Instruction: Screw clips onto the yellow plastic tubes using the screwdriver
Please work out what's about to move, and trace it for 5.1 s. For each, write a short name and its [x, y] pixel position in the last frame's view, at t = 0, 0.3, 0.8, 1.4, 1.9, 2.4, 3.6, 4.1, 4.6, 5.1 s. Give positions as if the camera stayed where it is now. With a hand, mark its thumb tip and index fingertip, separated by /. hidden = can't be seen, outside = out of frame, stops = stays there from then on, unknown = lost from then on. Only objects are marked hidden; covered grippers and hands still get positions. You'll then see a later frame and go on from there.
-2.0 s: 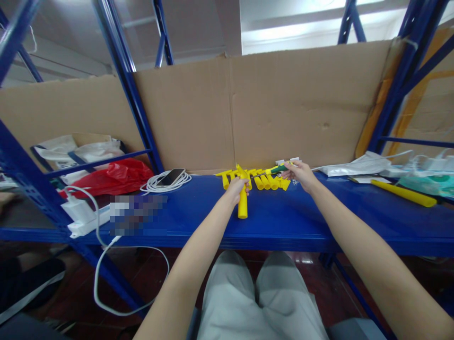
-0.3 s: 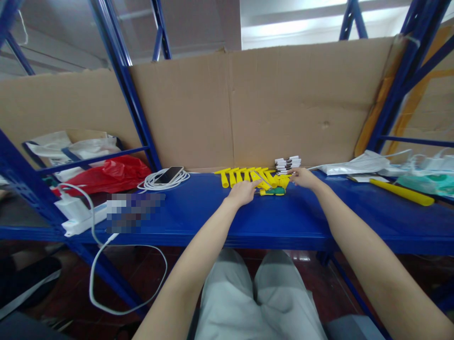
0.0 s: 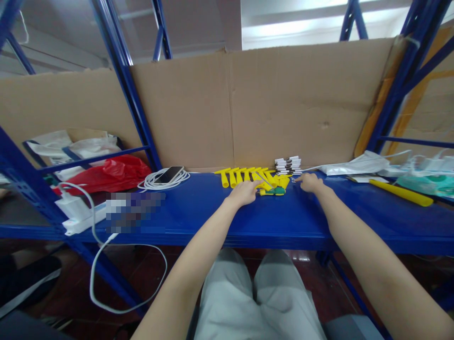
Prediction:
yellow plastic T-shaped tube: [262, 186] [264, 188] [264, 188] [259, 183] [260, 181] [259, 180] [258, 182] [247, 187] stops
left hand: [257, 192]/[263, 183] [260, 194]/[268, 185] [260, 193]/[268, 185] [252, 186]/[256, 177] [254, 186]/[259, 176] [255, 185]/[260, 176] [251, 188]/[261, 176] [253, 182]/[246, 164] [254, 181]/[247, 164] [259, 184]/[253, 166]
right hand: [301, 184]/[293, 181] [299, 184]/[292, 181] [294, 186]/[293, 188] [269, 177]/[269, 179] [264, 178]/[265, 180] [264, 178]/[265, 180] [266, 175]/[266, 172] [306, 179]/[304, 178] [306, 181]/[304, 182] [304, 181]/[304, 178]

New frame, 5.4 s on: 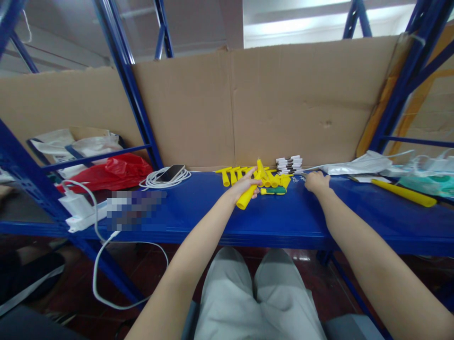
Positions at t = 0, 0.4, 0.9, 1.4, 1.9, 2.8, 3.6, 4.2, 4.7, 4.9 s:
green and yellow screwdriver: [272, 191] [272, 191] [272, 191] [272, 191] [272, 191] [272, 191] [273, 182] [280, 164] stops
left hand: [260, 183]/[257, 166] [261, 184]/[259, 167] [261, 185]/[260, 169] [263, 186]/[262, 170] [264, 188]/[262, 171] [264, 185]/[262, 168] [251, 181]/[244, 167] [252, 183]/[245, 170] stops
right hand: [308, 180]/[305, 177] [307, 181]/[303, 178] [298, 176]/[295, 177] [268, 170]/[268, 172] [267, 171]/[268, 172] [265, 169]/[265, 169] [275, 185]/[275, 181] [283, 160]/[286, 162] stops

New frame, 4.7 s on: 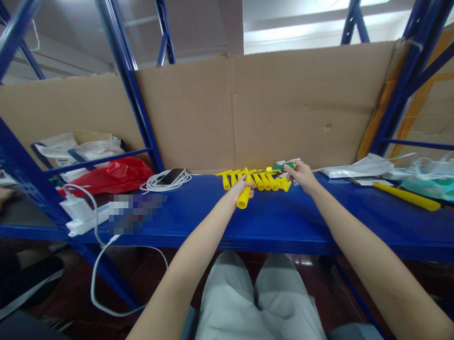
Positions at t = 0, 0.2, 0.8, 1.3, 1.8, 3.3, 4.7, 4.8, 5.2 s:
right hand: [281, 164]/[285, 165] [281, 165]/[284, 166] [281, 163]/[285, 168] [285, 157]/[282, 165] stops

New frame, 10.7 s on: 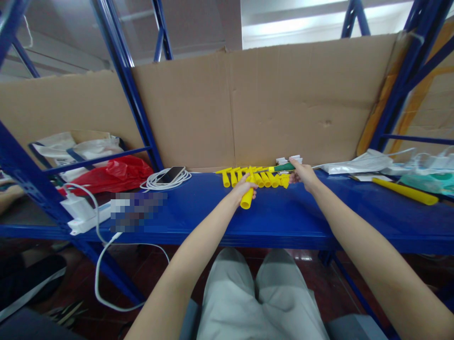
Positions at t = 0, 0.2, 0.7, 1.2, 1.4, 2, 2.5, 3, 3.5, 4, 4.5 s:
green and yellow screwdriver: [280, 168] [281, 168] [280, 169] [279, 167] [278, 167] [280, 168] [282, 167] [281, 167] [281, 168] [279, 176] [281, 178]
left hand: [257, 187]/[249, 173] [256, 187]/[249, 173] [256, 187]/[249, 173] [255, 186]/[248, 173] [258, 185]/[249, 172] [256, 187]/[249, 172] [257, 187]/[250, 172] [258, 186]/[249, 172] [259, 182]/[249, 167] [257, 182]/[249, 167] [251, 180]/[242, 167]
right hand: [288, 157]/[289, 169] [289, 159]/[291, 170] [289, 161]/[293, 172] [286, 161]/[291, 171] [287, 160]/[293, 170] [288, 158]/[296, 170] [290, 156]/[295, 166] [288, 155]/[297, 163] [287, 156]/[289, 166] [273, 183]/[276, 179] [277, 185]/[277, 183]

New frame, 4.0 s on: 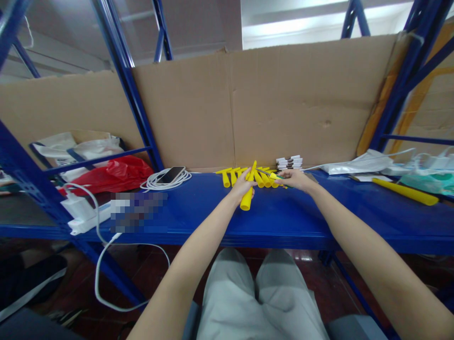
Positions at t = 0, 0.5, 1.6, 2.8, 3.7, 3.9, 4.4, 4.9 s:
green and yellow screwdriver: [279, 176] [281, 178] [283, 188] stops
left hand: [257, 182]/[250, 167] [251, 180]/[242, 167] [258, 188]/[246, 174] [253, 183]/[258, 183] [255, 183]/[260, 185] [257, 184]/[262, 186] [256, 185]/[260, 185] [251, 184]/[255, 183]
right hand: [273, 183]/[276, 179] [277, 185]/[277, 183] [281, 190]/[278, 187] [296, 172]/[294, 174] [287, 158]/[293, 157] [290, 161]/[295, 160] [294, 163]/[299, 160] [296, 156]/[306, 153]

